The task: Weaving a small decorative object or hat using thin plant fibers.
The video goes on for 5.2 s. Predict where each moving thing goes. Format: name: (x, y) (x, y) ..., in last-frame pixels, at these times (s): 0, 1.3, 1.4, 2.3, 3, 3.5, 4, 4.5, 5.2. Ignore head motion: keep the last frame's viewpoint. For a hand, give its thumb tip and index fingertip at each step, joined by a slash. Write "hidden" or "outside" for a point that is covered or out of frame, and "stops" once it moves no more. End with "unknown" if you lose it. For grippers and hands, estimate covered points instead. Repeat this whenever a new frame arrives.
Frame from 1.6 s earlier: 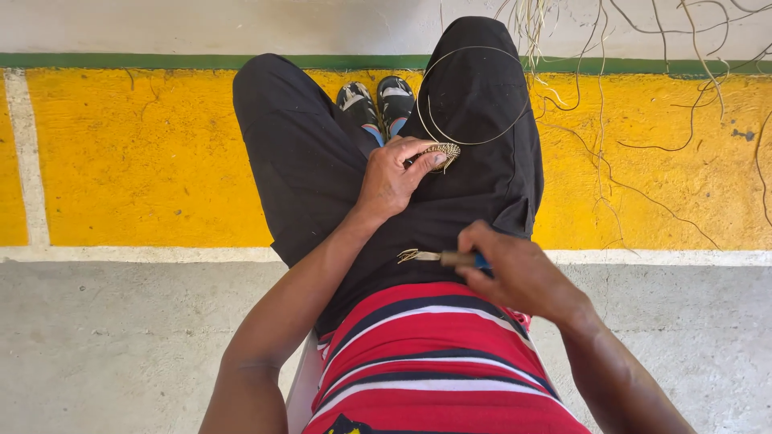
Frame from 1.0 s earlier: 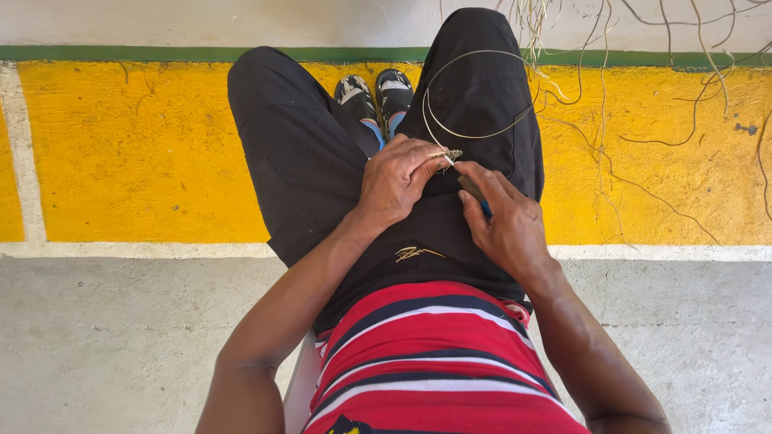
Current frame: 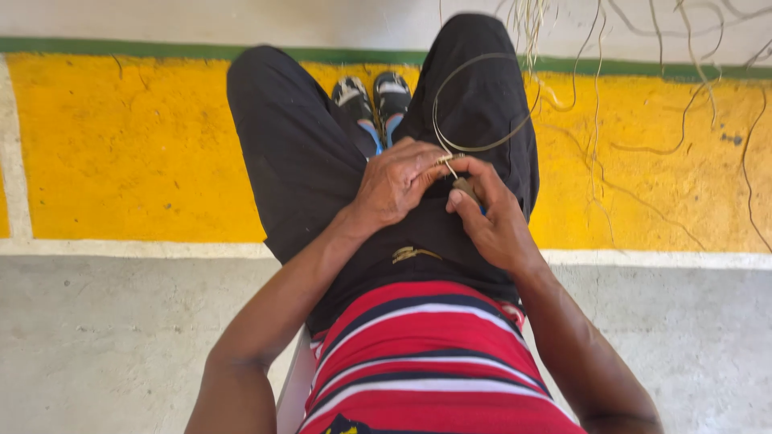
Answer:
small round woven fiber disc: (446, 158) (445, 160) (446, 157) (447, 154) (447, 157) (444, 158) (448, 158) (431, 142) (437, 159)
blue-handled craft knife: (464, 189) (468, 192) (466, 189) (470, 183) (466, 189) (469, 184) (468, 186) (463, 249) (458, 272)
long thin weaving fiber strand: (495, 55) (500, 63) (496, 55) (503, 63) (503, 64) (499, 79) (499, 70) (493, 71) (487, 54)
left hand: (445, 170)/(449, 152) (445, 171)/(450, 152) (444, 172)/(450, 153) (447, 169)/(450, 153) (446, 169)/(449, 149) (449, 167)/(451, 150) (446, 171)/(452, 151) (426, 138)/(427, 111) (430, 155)/(424, 138)
right hand: (457, 192)/(455, 162) (456, 199)/(456, 165) (455, 196)/(454, 164) (464, 195)/(458, 164) (453, 198)/(452, 162) (464, 185)/(459, 157) (459, 193)/(458, 162) (460, 260)/(460, 227) (465, 151)/(468, 136)

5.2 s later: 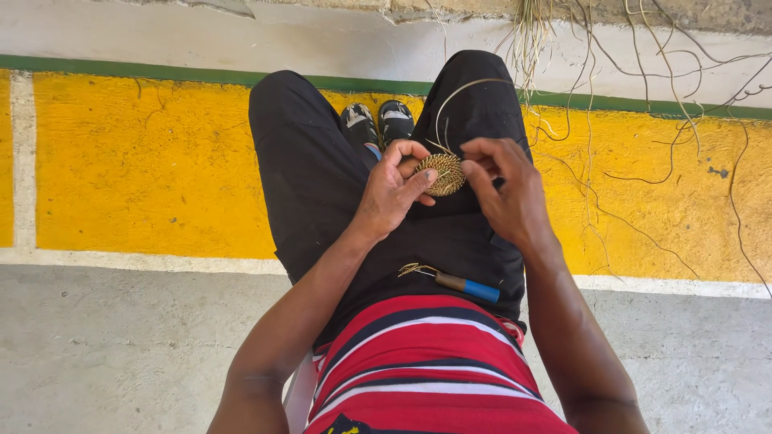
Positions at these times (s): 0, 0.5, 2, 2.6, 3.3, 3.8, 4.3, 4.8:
small round woven fiber disc: (440, 175) (443, 175) (440, 170) (444, 174) (449, 176) (448, 184) (434, 192) (438, 184)
blue-handled craft knife: (458, 283) (458, 283) (470, 212) (461, 211) (470, 215) (454, 282) stops
long thin weaving fiber strand: (489, 80) (490, 112) (490, 107) (512, 102) (498, 123) (493, 92) (557, 133) (487, 61)
left hand: (434, 171)/(428, 155) (440, 171)/(435, 153) (439, 172)/(444, 160) (442, 179)/(445, 163) (445, 178)/(448, 162) (447, 179)/(451, 169) (442, 185)/(445, 173) (443, 180)/(448, 164)
right hand: (467, 167)/(469, 153) (452, 182)/(461, 180) (465, 233)/(465, 196) (465, 214)/(457, 188) (472, 217)/(460, 185) (482, 202)/(481, 192) outside/(747, 116) (499, 174)/(511, 168)

